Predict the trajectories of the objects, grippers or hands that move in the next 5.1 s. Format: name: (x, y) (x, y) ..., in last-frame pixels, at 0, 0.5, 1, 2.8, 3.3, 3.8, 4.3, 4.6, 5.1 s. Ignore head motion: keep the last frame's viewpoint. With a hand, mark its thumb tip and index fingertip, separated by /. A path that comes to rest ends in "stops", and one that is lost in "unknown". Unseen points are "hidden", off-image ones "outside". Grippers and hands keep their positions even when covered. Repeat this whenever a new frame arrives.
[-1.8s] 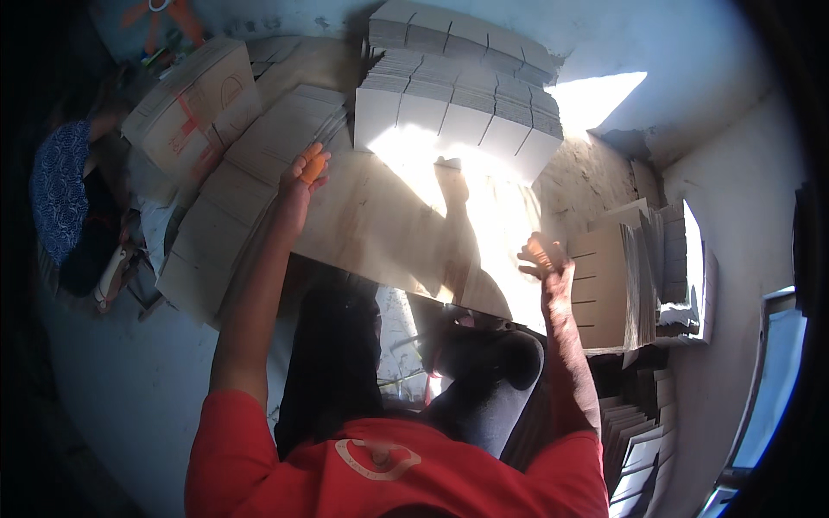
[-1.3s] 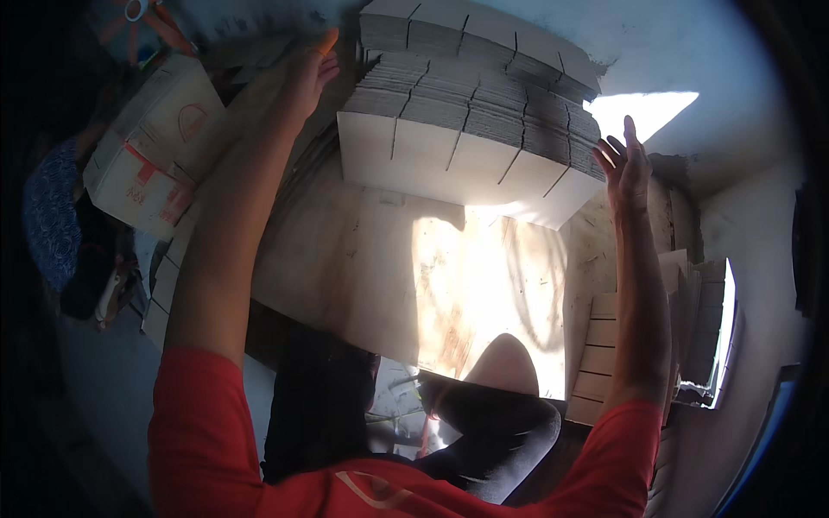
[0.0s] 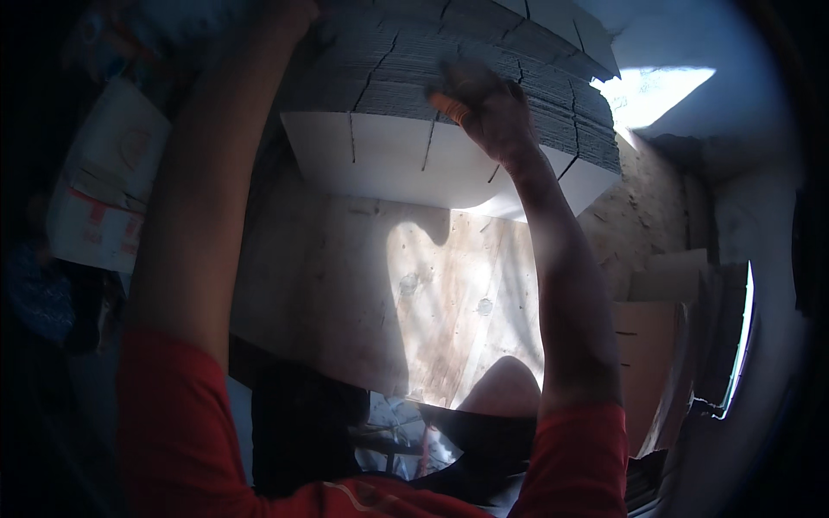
bundle of long slotted cardboard strips: (473, 18) (452, 24) (448, 23) (453, 322) (455, 204) (475, 206) (475, 208) (475, 236) (475, 236)
left hand: outside outside (310, 3)/(327, 2) (247, 341)/(256, 287) (287, 220)/(269, 194) (394, 178)/(401, 86) (383, 175)/(400, 92) (396, 305)/(395, 245) (432, 403)/(444, 367)
right hand: (432, 103)/(450, 65) (464, 77)/(477, 68) (551, 31)/(540, 25) (558, 432)/(526, 370) (551, 309)/(554, 291) (484, 353)/(503, 328) (485, 339)/(497, 319) (627, 395)/(663, 388) (618, 403)/(674, 393)

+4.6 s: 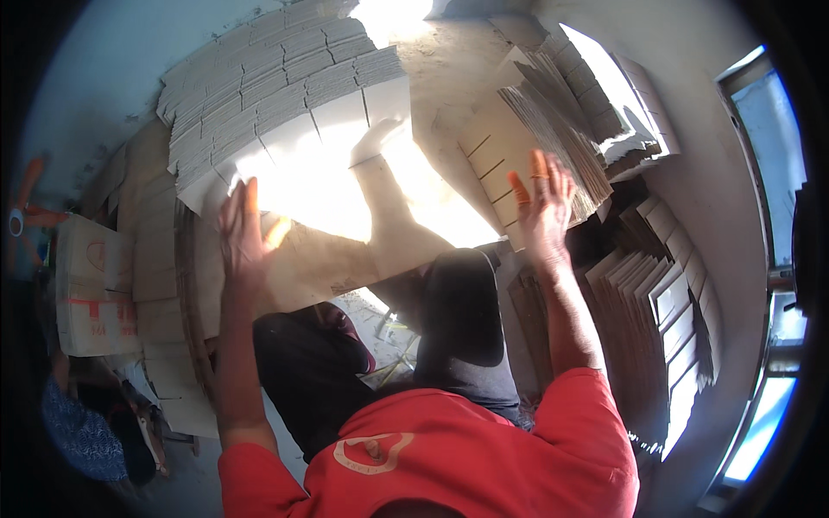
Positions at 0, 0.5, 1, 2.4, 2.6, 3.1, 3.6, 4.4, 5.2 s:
long slotted cardboard strip: hidden hidden hidden (327, 143) (319, 165) (326, 200) (321, 217) (378, 224) (371, 235)
long slotted cardboard strip: hidden hidden hidden hidden hidden hidden hidden (320, 154) (297, 185)
short slotted cardboard panel: (503, 162) (503, 162) (503, 162) (509, 128) (528, 82) (444, 108) (428, 121) (424, 98) (409, 97)
left hand: (282, 222)/(248, 180) (361, 281)/(339, 243) (433, 287)/(438, 261) (315, 110)/(319, 104) (329, 128)/(333, 121) (377, 171)/(369, 175) (393, 183)/(384, 186) (343, 121)/(329, 102) (349, 135)/(353, 135)
right hand: (510, 178)/(536, 151) (531, 199)/(581, 160) (533, 182)/(555, 140) (552, 140)/(560, 150) (565, 127)/(572, 126) (495, 120)/(502, 93) (478, 132)/(482, 113) (467, 165)/(475, 139) (466, 169)/(471, 127)

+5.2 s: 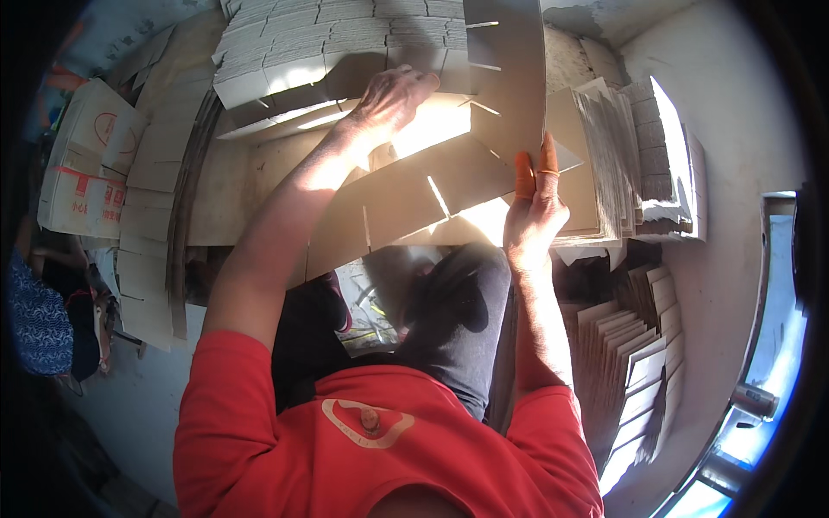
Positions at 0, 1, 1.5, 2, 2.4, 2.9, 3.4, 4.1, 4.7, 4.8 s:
long slotted cardboard strip: (408, 197) (413, 231) (412, 236) (411, 238) stops
long slotted cardboard strip: (343, 118) (416, 188) (409, 185) (410, 203) (417, 219) (419, 211) (416, 208) (418, 196) (420, 207) (418, 208)
long slotted cardboard strip: hidden (384, 91) (380, 89) (357, 108) (361, 114) (374, 123) (367, 123) (412, 129) (419, 155) (419, 158)
long slotted cardboard strip: hidden hidden hidden hidden hidden hidden hidden (382, 84) (364, 88) (358, 92)
short slotted cardboard panel: (508, 78) (511, 84) (503, 76) (514, 85) (526, 90) (520, 98) (511, 96) (510, 98) (505, 90) (505, 90)
left hand: (416, 89)/(420, 91) (410, 67)/(403, 40) (396, 64)/(406, 56) (421, 80)/(426, 78) (427, 83)/(433, 83) (442, 100)/(449, 100) (430, 98)/(437, 96) (409, 68)/(406, 33) (402, 63)/(412, 57) (410, 66)/(417, 61)
right hand: (526, 170)/(552, 133) (515, 190)/(532, 171) (514, 186)/(533, 163) (519, 200)/(535, 175) (527, 205)/(548, 182) (521, 194)/(537, 168) (522, 193)/(529, 180) (519, 208)/(529, 180) (521, 198)/(530, 175) (521, 199)/(530, 175)

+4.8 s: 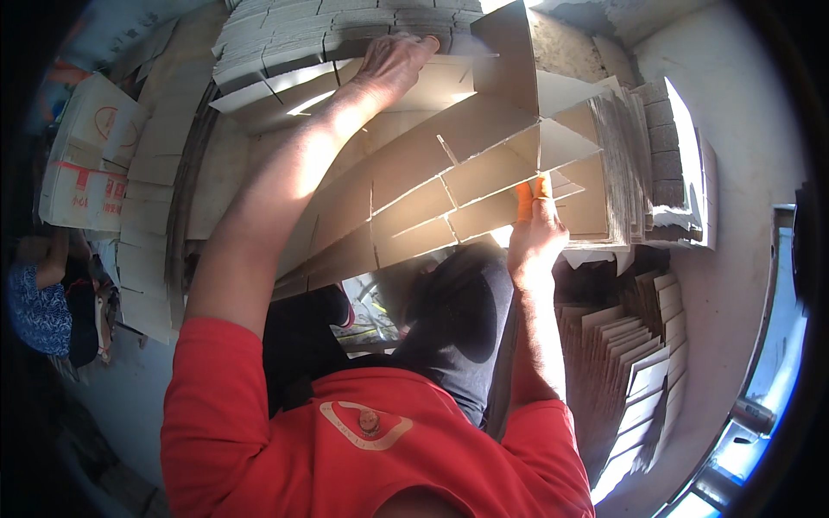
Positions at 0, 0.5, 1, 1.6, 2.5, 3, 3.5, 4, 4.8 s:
long slotted cardboard strip: (414, 241) (412, 241) (404, 229) (391, 224) (398, 231) (398, 231) (390, 261) (333, 306) (333, 306)
long slotted cardboard strip: (412, 210) (401, 220) (399, 245) (396, 221) (387, 222) (387, 222) (387, 222) (377, 198) (357, 194)
long slotted cardboard strip: (408, 158) (395, 197) (399, 252) (397, 230) (346, 229) (346, 229) (346, 229) (346, 229) (355, 155)
long slotted cardboard strip: (356, 85) (348, 101) (355, 136) (382, 132) (375, 115) (302, 237) stops
short slotted cardboard panel: (509, 84) (514, 103) (498, 187) (521, 211) (515, 216) stops
short slotted cardboard panel: (583, 201) (583, 201) (583, 201) (583, 201) (583, 201) (631, 155) (501, 174) (490, 166) (470, 161)
left hand: (413, 58)/(420, 54) (412, 63)/(433, 55) (416, 89)/(433, 83) (338, 142)/(328, 133) (288, 94)/(296, 90) (362, 223)/(353, 178) (387, 221)/(378, 213) (377, 172)/(374, 162) (353, 122)/(355, 113)
right hand: (526, 199)/(536, 174) (527, 201)/(536, 184) (513, 193)/(519, 182) (537, 178)/(535, 170) (595, 195)/(608, 185) (663, 184)/(676, 168) (574, 202)/(594, 154) (558, 201)/(581, 150) (534, 195)/(552, 140)

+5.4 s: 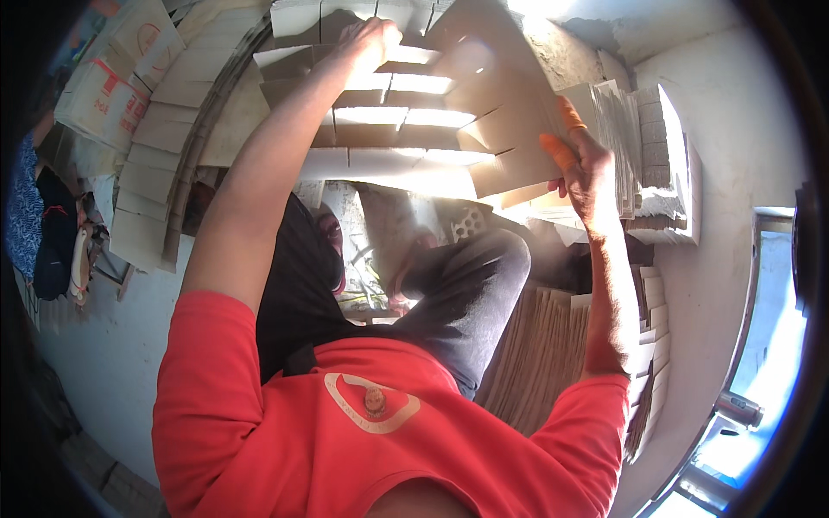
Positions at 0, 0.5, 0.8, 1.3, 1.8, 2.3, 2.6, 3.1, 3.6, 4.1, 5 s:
long slotted cardboard strip: (389, 167) (389, 167) (389, 167) (433, 176) (409, 177) (396, 177) (391, 179) (382, 175) (383, 169) (405, 169) (400, 173)
long slotted cardboard strip: (399, 124) (399, 124) (399, 124) (420, 121) (407, 118) (392, 115) (387, 115) (388, 113) (388, 111) (403, 115) (403, 115)
long slotted cardboard strip: (395, 88) (395, 88) (395, 88) (414, 88) (402, 83) (380, 82) (377, 83) (377, 78) (379, 76) (397, 81) (398, 81)
long slotted cardboard strip: (392, 57) (392, 54) (403, 61) (490, 104) (413, 108) (316, 107) (295, 105) (281, 99) (288, 93) (396, 99) (388, 118)
short slotted cardboard panel: (518, 194) (518, 194) (518, 194) (531, 149) (532, 145) hidden hidden hidden (529, 132) (528, 148) (528, 152)
short slotted cardboard panel: (499, 97) (475, 97) (470, 123) (477, 133) (476, 132) (478, 184) (477, 184) (476, 144) (474, 104) (481, 133) (479, 134)
short slotted cardboard panel: (577, 146) (577, 146) (577, 146) (577, 146) (631, 122) (475, 82) (465, 78) (434, 90) (418, 99) (417, 123) (420, 126)
short slotted cardboard panel: hidden hidden hidden hidden (574, 157) (574, 157) (574, 157) (574, 157) (574, 157) (574, 157) (581, 138)
left hand: (387, 45)/(381, 48) (382, 46)/(379, 47) (381, 44)/(387, 37) (359, 159)/(357, 123) (364, 170)/(361, 139) (365, 156)/(365, 147) (363, 155)/(362, 148) (366, 148)/(365, 141) (363, 143)/(362, 136) (360, 151)/(361, 117) (332, 149)/(328, 119)
right hand: (545, 141)/(560, 101) (507, 147)/(513, 104) (499, 166)/(492, 138) (592, 181)/(603, 174) (640, 162)/(651, 163) (539, 120)/(556, 77) (522, 111)/(539, 68) (465, 119)/(467, 83) (452, 144)/(446, 128) (587, 145)/(599, 128) (605, 151)/(609, 164)

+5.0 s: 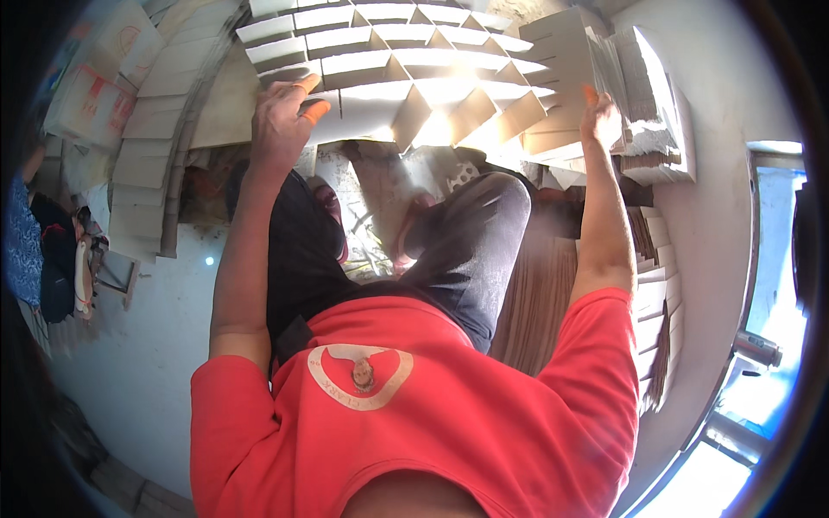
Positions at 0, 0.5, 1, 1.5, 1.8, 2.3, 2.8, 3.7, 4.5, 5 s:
long slotted cardboard strip: (389, 110) (378, 110) (372, 120) (383, 123) (381, 119) (384, 116) (378, 123) (381, 100) (359, 90) hidden
long slotted cardboard strip: (386, 69) (369, 68) (338, 80) (332, 80) (331, 74) (358, 72) (387, 71) (377, 69) (358, 84) hidden
long slotted cardboard strip: (378, 39) (359, 38) (319, 50) (306, 48) (306, 44) (345, 38) (388, 35) (370, 59) (357, 79) hidden
long slotted cardboard strip: (370, 16) (347, 14) (301, 22) (287, 24) (284, 21) (326, 14) (373, 11) (363, 51) (359, 73) hidden
short slotted cardboard panel: (512, 88) (504, 92) hidden hidden hidden (485, 59) (486, 59) hidden hidden hidden
short slotted cardboard panel: (462, 80) (456, 80) (462, 115) (457, 92) (453, 78) (447, 56) (451, 59) hidden hidden hidden
short slotted cardboard panel: (404, 80) (401, 77) (415, 120) (417, 125) (419, 121) (417, 121) (415, 125) hidden hidden hidden
short slotted cardboard panel: (563, 75) outside (321, 21) (310, 32) (297, 31) (295, 46) (314, 57) hidden hidden hidden
left hand: (320, 107)/(313, 78) (309, 110)/(307, 85) (314, 107)/(314, 93) (314, 107)/(318, 93) (315, 104)/(319, 89) (319, 105)/(323, 89) (319, 102)/(320, 89) (325, 67)/(330, 23) (289, 102)/(283, 96) (121, 107)/(115, 92)
right hand: (590, 91)/(596, 104) (544, 16)/outside (423, 23)/outside (392, 44)/outside (385, 39)/outside (365, 61)/(357, 14) (361, 85)/(354, 58) (358, 85)/(372, 59) (573, 123)/(603, 102) (575, 114)/(587, 102)

